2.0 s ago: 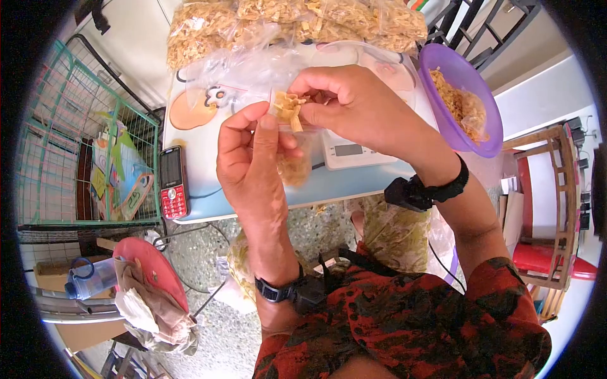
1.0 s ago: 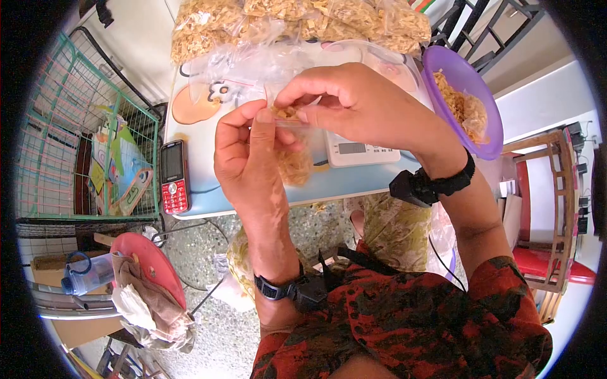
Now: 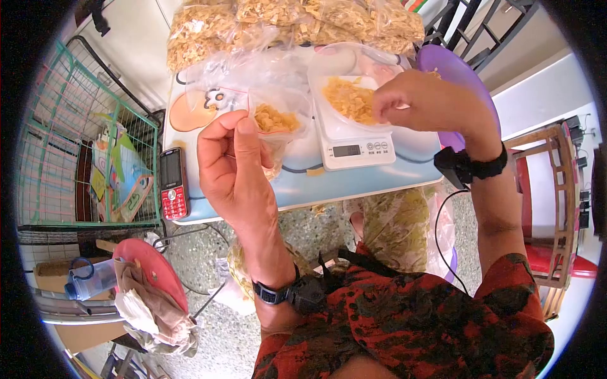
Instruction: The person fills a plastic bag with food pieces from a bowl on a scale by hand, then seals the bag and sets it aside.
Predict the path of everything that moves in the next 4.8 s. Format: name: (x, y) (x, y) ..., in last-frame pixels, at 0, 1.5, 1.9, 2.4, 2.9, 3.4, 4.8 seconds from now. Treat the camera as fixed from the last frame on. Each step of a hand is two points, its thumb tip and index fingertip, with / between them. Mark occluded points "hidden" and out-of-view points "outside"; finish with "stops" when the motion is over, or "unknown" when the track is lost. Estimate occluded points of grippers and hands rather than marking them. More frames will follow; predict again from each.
clear zip bag: (279, 131) (296, 131) (297, 131) (286, 138) (282, 139) (283, 141) (289, 130)
handful of yellow food pieces: (358, 102) (363, 57) (366, 51) (290, 115) (284, 120) hidden hidden
left hand: (244, 122)/(240, 115) (263, 117)/(261, 110) (262, 116)/(262, 110) (249, 116)/(253, 113) (253, 119)/(254, 116) (248, 118)/(249, 115) (252, 114)/(254, 112)
right hand: (389, 114)/(388, 114) (366, 64)/(365, 54) (376, 48)/(373, 42) (305, 120)/(296, 103) (297, 129)/(287, 113) (287, 135)/(282, 129) (358, 95)/(348, 75)

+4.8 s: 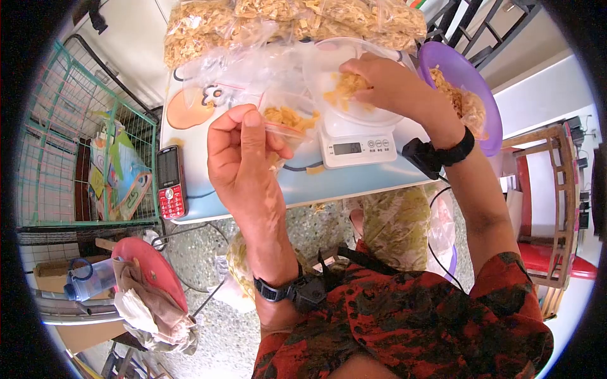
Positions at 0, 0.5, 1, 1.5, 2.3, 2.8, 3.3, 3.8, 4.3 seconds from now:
clear zip bag: (288, 128) (292, 127) (293, 126) (294, 126) (292, 126) (273, 131) (275, 146) (257, 140) (255, 150)
handful of yellow food pieces: (353, 83) (365, 64) (371, 60) (373, 59) (324, 82) (283, 102) (270, 110) (247, 116) hidden
left hand: (250, 111)/(251, 109) (252, 112)/(254, 110) (255, 111)/(257, 108) (256, 111)/(259, 109) (254, 111)/(258, 109) (237, 117)/(242, 112) (234, 121)/(234, 117) (206, 129)/(204, 122) (213, 132)/(209, 124)
right hand: (359, 91)/(349, 71) (366, 61)/(357, 56) (383, 54)/(364, 50) (384, 48)/(365, 44) (325, 90)/(307, 82) (290, 117)/(277, 103) (274, 118)/(268, 109) (276, 110)/(257, 96) (263, 131)/(252, 125)

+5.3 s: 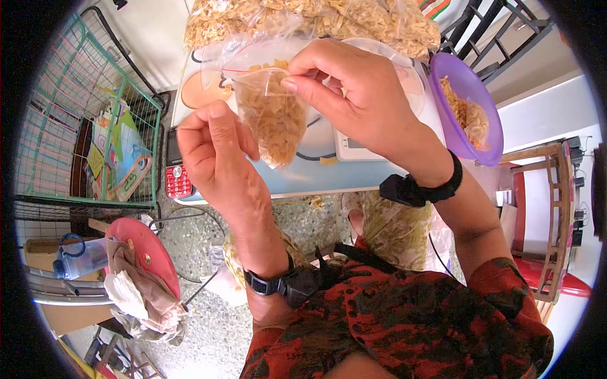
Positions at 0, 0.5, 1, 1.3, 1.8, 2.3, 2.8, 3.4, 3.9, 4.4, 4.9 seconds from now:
clear zip bag: (271, 112) (261, 107) (276, 95) (279, 92) (310, 93) (321, 91) (315, 91) (313, 89) (301, 121) (297, 100) (310, 96)
handful of yellow food pieces: (373, 91) (373, 91) (373, 91) (373, 91) (373, 91) (369, 89) (371, 78) (339, 40) hidden hidden hidden
left hand: (215, 108)/(222, 109) (239, 105)/(238, 120) (268, 103)/(266, 115) (274, 104)/(268, 120) (303, 106)/(293, 117) (315, 102)/(303, 114) (302, 101)/(293, 106) (293, 96)/(296, 103) (275, 101)/(286, 114) (257, 102)/(267, 114) (274, 98)/(277, 109)
right hand: (296, 87)/(302, 78) (332, 127)/(329, 112) (328, 182)/(326, 171) (345, 175)/(344, 166) (398, 89)/(397, 84) (370, 101)/(367, 77) (372, 85)/(372, 82) (326, 55)/(324, 43) (302, 107)/(294, 99) (375, 56)/(364, 50) (369, 95)/(362, 84)

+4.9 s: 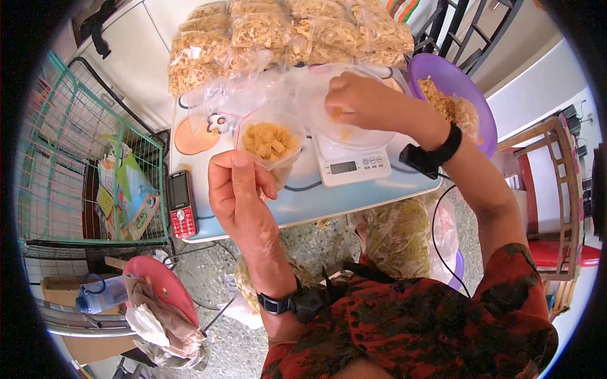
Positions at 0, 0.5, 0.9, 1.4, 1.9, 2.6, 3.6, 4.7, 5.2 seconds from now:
clear zip bag: (272, 145) (273, 147) (276, 145) (276, 146) (272, 148) (274, 146) (271, 148) (269, 148) (261, 152)
pinch of yellow food bits: (338, 116) (342, 117) (342, 118) (342, 118) (342, 117) (347, 85) hidden hidden hidden
left hand: (240, 154)/(246, 161) (240, 156)/(249, 162) (242, 154)/(250, 161) (243, 153)/(251, 160) (241, 156)/(249, 161) (241, 154)/(249, 160) (237, 155)/(246, 163) (236, 155)/(245, 162) (224, 159)/(239, 166)
right hand: (343, 120)/(334, 111) (353, 111)/(340, 108) (345, 131)/(335, 113) (343, 126)/(341, 122) (353, 128)/(339, 113) (350, 90)/(347, 85) (345, 110)/(343, 104) (336, 122)/(338, 121) (272, 126)/(263, 110)

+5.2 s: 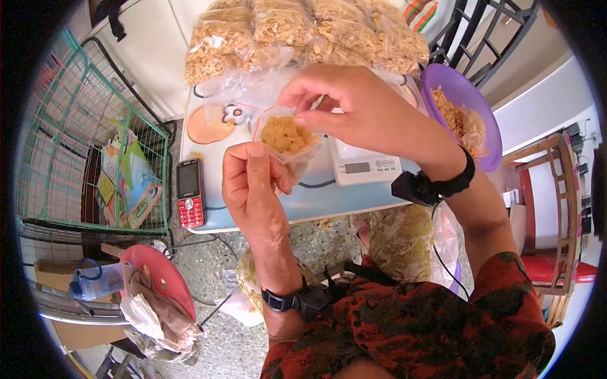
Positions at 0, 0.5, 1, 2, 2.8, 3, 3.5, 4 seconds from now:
clear zip bag: (289, 142) (262, 152) (358, 261) (470, 324) (421, 313) (421, 305) outside outside
left hand: (251, 145)/(264, 154) (234, 154)/(248, 165) (283, 270)/(285, 283) (472, 324)/(459, 270) (424, 282)/(415, 272) (410, 276)/(405, 262) unknown
right hand: (304, 117)/(296, 101) (299, 173)/(278, 164) (374, 272)/(371, 196) (494, 322)/(505, 306) (444, 309)/(455, 274) (445, 295)/(457, 264) unknown

